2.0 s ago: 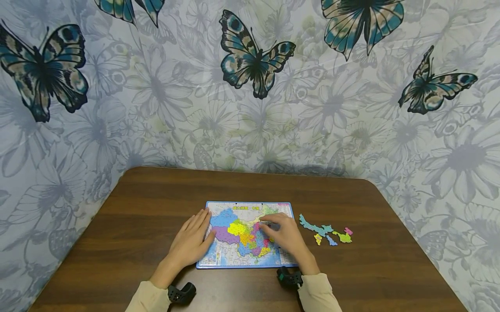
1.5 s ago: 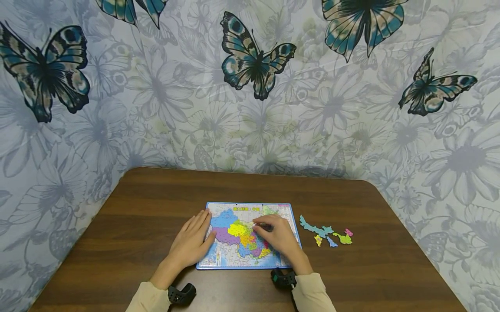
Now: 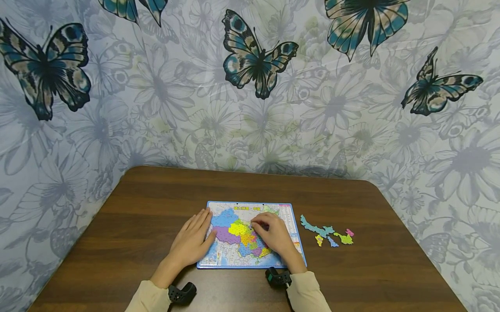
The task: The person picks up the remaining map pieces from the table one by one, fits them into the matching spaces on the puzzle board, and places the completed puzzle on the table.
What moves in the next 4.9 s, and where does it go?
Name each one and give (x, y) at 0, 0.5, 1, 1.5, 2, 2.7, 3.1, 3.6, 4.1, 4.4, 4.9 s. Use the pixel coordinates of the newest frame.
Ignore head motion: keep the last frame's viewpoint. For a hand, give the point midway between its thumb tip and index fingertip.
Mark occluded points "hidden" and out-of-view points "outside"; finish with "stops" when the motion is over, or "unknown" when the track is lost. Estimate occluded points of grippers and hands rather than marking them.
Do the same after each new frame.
right hand: (250, 225) (249, 227) (250, 228) (250, 230) (251, 230) (251, 230) (251, 230) (254, 229) (262, 224) (268, 222) (279, 218)

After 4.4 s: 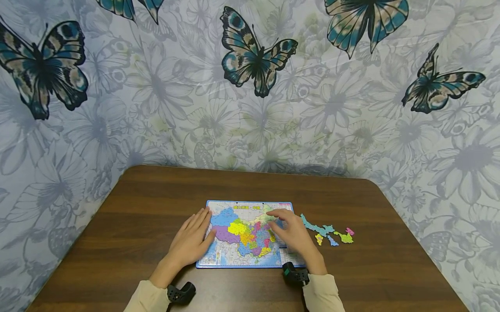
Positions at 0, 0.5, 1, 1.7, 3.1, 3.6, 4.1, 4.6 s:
long teal map puzzle piece: (318, 229) (318, 229) (318, 229) (305, 219) (312, 224) stops
right hand: (267, 221) (278, 217) (289, 216) (302, 217) (307, 223) stops

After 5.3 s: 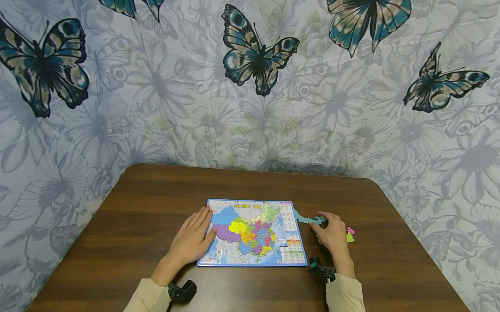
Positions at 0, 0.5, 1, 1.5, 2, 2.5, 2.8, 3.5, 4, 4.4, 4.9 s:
long teal map puzzle piece: (310, 220) (310, 218) (310, 215) (302, 211) (293, 210) (286, 210) (283, 211) (272, 213) (265, 216) (261, 219) (260, 218)
right hand: (316, 220) (320, 220) (322, 216) (314, 213) (304, 211) (296, 211) (293, 212) (281, 212) (273, 215) (269, 217) (267, 218)

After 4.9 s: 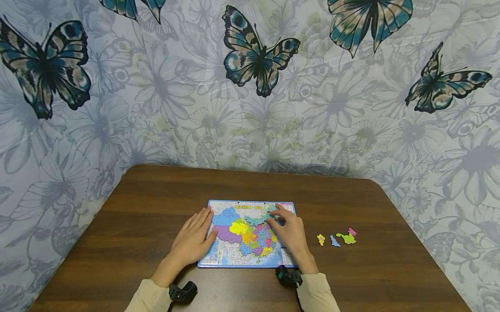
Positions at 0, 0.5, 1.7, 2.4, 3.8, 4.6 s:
right hand: (268, 219) (266, 220) (250, 224) stops

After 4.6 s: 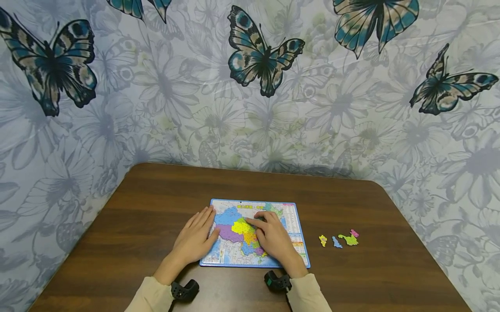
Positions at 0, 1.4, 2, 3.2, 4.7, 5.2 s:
right hand: (251, 224) (254, 228) (257, 224) (257, 226) (280, 224) (293, 227)

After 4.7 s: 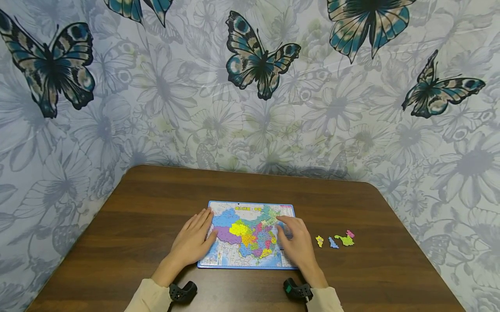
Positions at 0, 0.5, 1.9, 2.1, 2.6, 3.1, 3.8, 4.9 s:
lime green map puzzle piece: (347, 241) (347, 241) (347, 241) (347, 241) (347, 241) (345, 240) (340, 237) (336, 233)
right hand: (278, 225) (291, 228) (335, 230) (338, 231) (344, 235) (342, 238) (339, 237) (338, 235)

